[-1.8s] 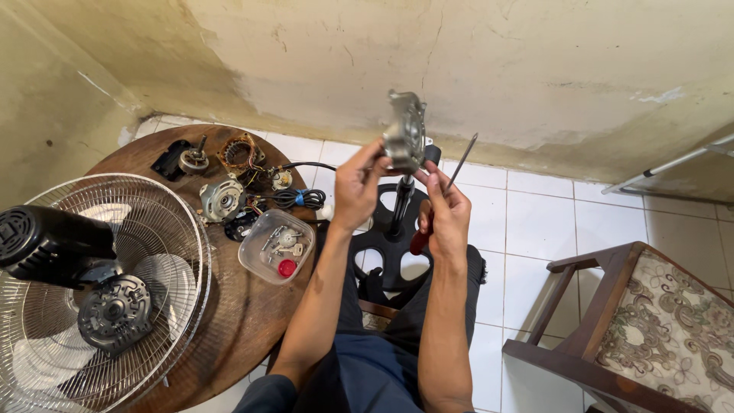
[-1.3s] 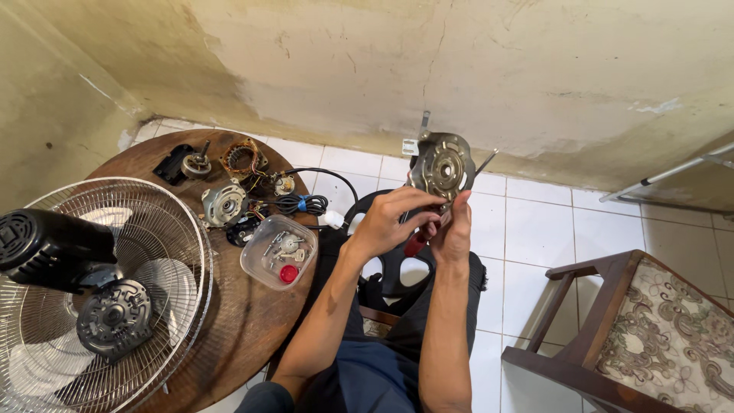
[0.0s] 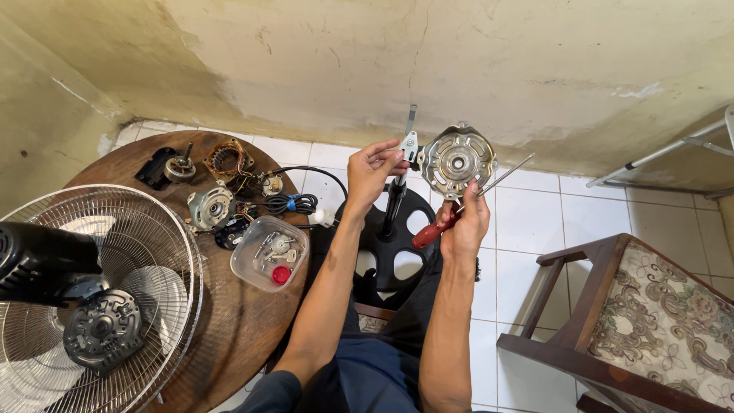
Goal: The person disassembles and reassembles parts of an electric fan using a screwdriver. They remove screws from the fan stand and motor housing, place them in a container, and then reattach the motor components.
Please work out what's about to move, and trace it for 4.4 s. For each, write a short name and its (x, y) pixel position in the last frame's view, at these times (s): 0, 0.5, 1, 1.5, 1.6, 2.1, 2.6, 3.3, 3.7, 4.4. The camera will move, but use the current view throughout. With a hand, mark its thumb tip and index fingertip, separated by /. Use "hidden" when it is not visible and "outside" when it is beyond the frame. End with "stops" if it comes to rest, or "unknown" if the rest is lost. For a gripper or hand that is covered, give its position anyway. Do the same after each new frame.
red-handled screwdriver: (468, 204) (468, 202) (479, 194) (460, 193) (450, 196) (385, 200) (313, 215) (304, 232) (271, 182) (239, 138)
slotted shiny motor end cover: (458, 162) (451, 160) (465, 150) (430, 161) (417, 164) (346, 167) (277, 224) (277, 249) stops
grey metal motor housing: (212, 208) (212, 208) (212, 208) (212, 208) (212, 208) (212, 208) (212, 208) (212, 208) (206, 197) (154, 170)
small metal bracket with link arm: (409, 145) (406, 137) (409, 137) (410, 125) stops
left hand: (397, 153)/(396, 141) (393, 141)/(391, 129) (397, 149)/(394, 121) (404, 161)/(407, 144) (400, 164)/(403, 151) (324, 180)/(313, 156) (241, 225)/(239, 226) (243, 241)/(240, 237) (216, 203)/(203, 184) (219, 157)/(211, 164)
right hand: (476, 183)/(459, 185) (471, 183)/(459, 184) (485, 173)/(474, 169) (455, 173)/(444, 167) (443, 175)/(434, 172) (364, 189)/(360, 182) (296, 225)/(301, 212) (294, 237)/(298, 236) (263, 190)/(269, 186) (230, 145)/(255, 155)

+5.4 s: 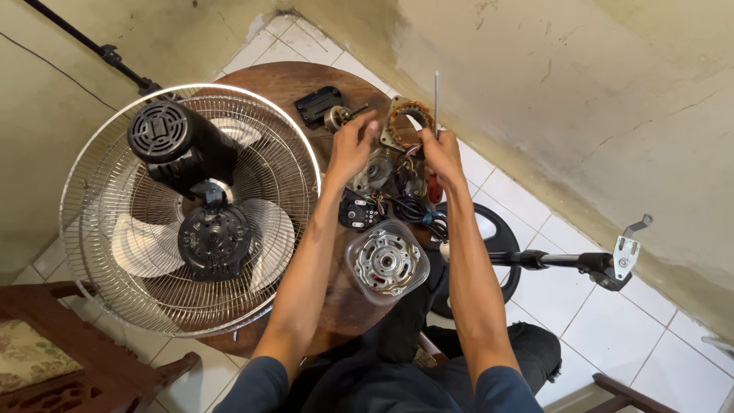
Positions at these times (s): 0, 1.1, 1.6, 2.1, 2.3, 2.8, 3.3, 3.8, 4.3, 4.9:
red-handled screwdriver: (436, 140) (509, 169) (562, 234) (611, 360) (622, 388) (598, 376) (525, 348) (562, 375) (602, 403) outside
grey metal motor housing: (376, 172) (420, 180) (481, 253) (594, 409) outside outside (585, 396) outside outside outside
copper-wound stator: (408, 124) (488, 140) (543, 196) (600, 315) (603, 346) (593, 359) (552, 335) (546, 343) (573, 361) (577, 368)
left hand: (376, 125)/(373, 112) (391, 148)/(399, 147) (423, 162)/(437, 160) (501, 244)/(518, 240) (537, 279)/(553, 269) (571, 365)/(589, 306) (511, 289)/(527, 294) (507, 302)/(537, 293) (535, 363)/(567, 301) (552, 405)/(595, 329)
right hand: (423, 130)/(419, 143) (501, 157)/(489, 158) (549, 214)/(541, 226) (599, 335)/(601, 328) (600, 359)/(602, 360) (558, 358)/(600, 386) (518, 352)/(562, 355) (508, 361)/(578, 332) (544, 383)/(586, 344) (543, 399)/(585, 349)

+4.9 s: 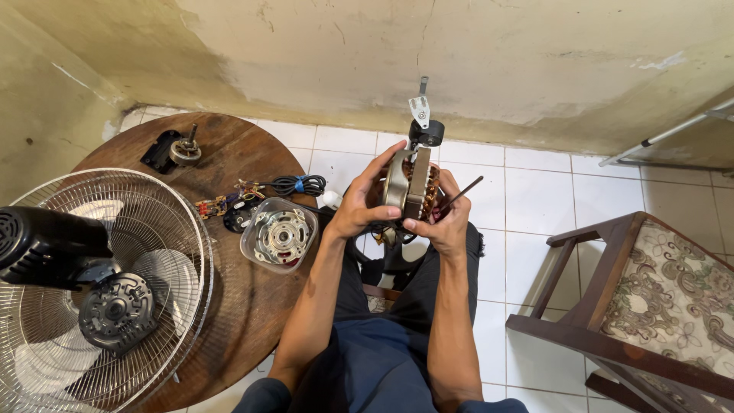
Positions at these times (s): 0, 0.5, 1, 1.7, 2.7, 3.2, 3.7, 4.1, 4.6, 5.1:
red-handled screwdriver: (454, 200) (452, 196) (455, 198) (456, 204) (462, 201) (468, 197) (469, 201) (468, 203) (480, 201) (459, 198)
grey metal motor housing: (395, 184) (398, 183) (401, 183) (404, 186) (411, 188) (420, 186) (416, 188) (418, 190) (429, 193) (415, 192)
copper-wound stator: (421, 184) (424, 183) (427, 186) (429, 189) (436, 189) (444, 188) (439, 188) (441, 190) (459, 193) (443, 182)
left hand: (398, 214)/(402, 144) (400, 214)/(404, 143) (404, 215)/(408, 144) (406, 219)/(410, 147) (416, 217)/(414, 146) (426, 219)/(422, 146) (419, 220)/(420, 147) (422, 225)/(421, 149) (421, 189)/(425, 148) (407, 176)/(417, 189)
right hand: (402, 220)/(420, 168) (405, 218)/(419, 168) (404, 220)/(420, 167) (407, 226)/(424, 170) (422, 224)/(425, 184) (428, 221)/(433, 176) (419, 225)/(432, 176) (423, 225)/(431, 179) (454, 218)/(444, 184) (449, 197)/(424, 213)

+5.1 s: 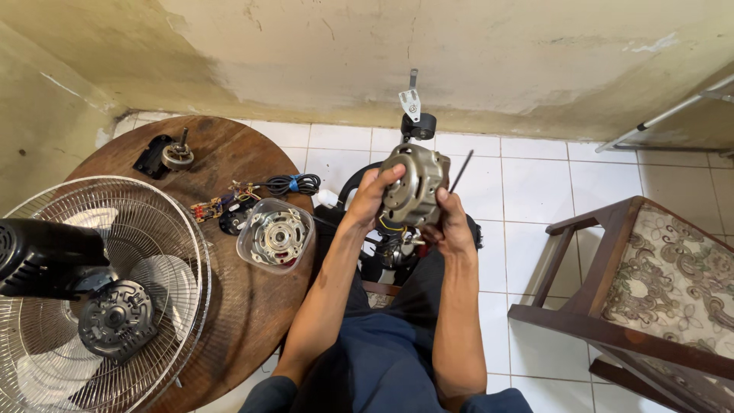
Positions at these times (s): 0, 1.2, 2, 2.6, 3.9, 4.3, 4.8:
red-handled screwdriver: (453, 189) (450, 183) (458, 196) (455, 202) (475, 111) (467, 103) (432, 96)
grey metal motor housing: (408, 186) (416, 174) (424, 169) (399, 159) (428, 94) (426, 87) (376, 110)
copper-wound stator: (436, 174) (398, 146) (400, 148) (373, 177) (421, 67) (416, 65) (352, 77)
left hand: (400, 170)/(411, 183) (414, 147)/(403, 131) (414, 174)/(410, 141) (380, 146)/(392, 143) (423, 109)/(427, 60) (422, 101)/(427, 56) (366, 113)/(363, 63)
right hand: (443, 189)/(418, 207) (439, 167)/(420, 174) (452, 173)/(424, 192) (420, 200)/(418, 175) (427, 113)/(441, 75) (427, 110)/(439, 72) (384, 123)/(395, 71)

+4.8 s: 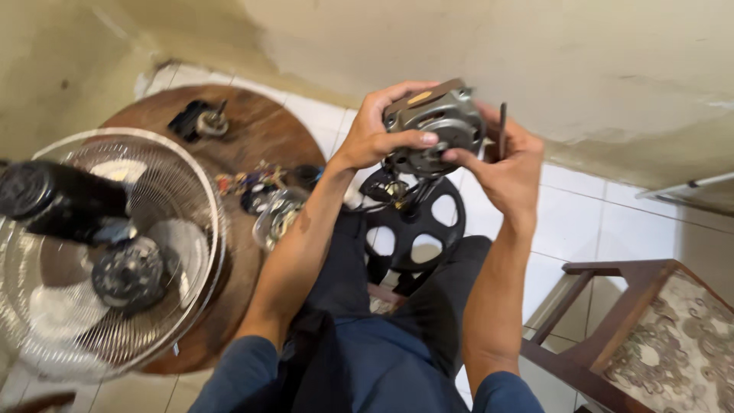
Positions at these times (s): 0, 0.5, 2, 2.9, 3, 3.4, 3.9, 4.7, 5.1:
red-handled screwdriver: (501, 138) (346, 221) (368, 125) (302, 129) (297, 125) (309, 156) (317, 209) (315, 219) (314, 218)
slotted shiny motor end cover: (281, 224) (281, 224) (325, 113) (290, 114) stops
grey metal motor housing: (439, 138) (327, 129) (257, 149) (266, 155) (266, 155) (263, 149) (266, 152) (274, 156) (275, 158)
copper-wound stator: (424, 100) (296, 101) hidden hidden hidden hidden hidden hidden hidden
left hand: (430, 140)/(438, 89) (311, 134)/(305, 91) (234, 157)/(239, 128) (249, 159)/(248, 143) (249, 159)/(248, 142) (243, 154)/(247, 139) (250, 157)/(249, 139) (257, 158)/(254, 143) (260, 160)/(255, 144)
right hand: (444, 153)/(469, 103) (321, 223)/(329, 216) (356, 118)/(355, 121) (300, 136)/(294, 130) (299, 126)/(290, 119) (311, 166)/(313, 159) (310, 210)/(309, 212) (309, 218)/(313, 221) (306, 215)/(310, 218)

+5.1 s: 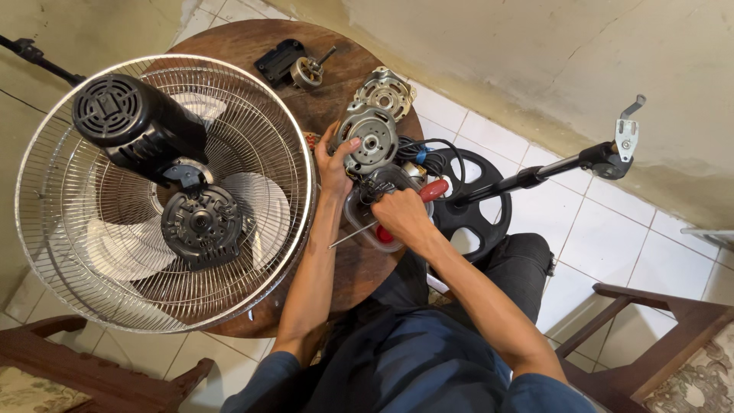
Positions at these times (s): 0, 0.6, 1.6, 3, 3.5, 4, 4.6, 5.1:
red-handled screwdriver: (392, 215) (393, 220) (550, 241) (603, 237) (596, 224) (593, 212) (592, 205) (579, 197)
grey metal motor housing: (368, 142) (370, 140) (500, 151) (645, 163) (656, 160) (649, 161) (655, 159) (655, 153)
copper-wound stator: hidden hidden (484, 117) (657, 127) (667, 130) (659, 128) stops
left hand: (355, 143)/(347, 121) (355, 142)/(347, 120) (488, 155)/(493, 101) (636, 168)/(668, 124) (645, 174)/(679, 126) (648, 170)/(673, 120) stops
right hand: (385, 210)/(388, 213) (387, 215)/(386, 215) (530, 223)/(534, 217) (592, 211)/(584, 207) (598, 194)/(587, 189) (595, 183)/(589, 176) (595, 176)/(585, 172) (578, 169)/(573, 162)

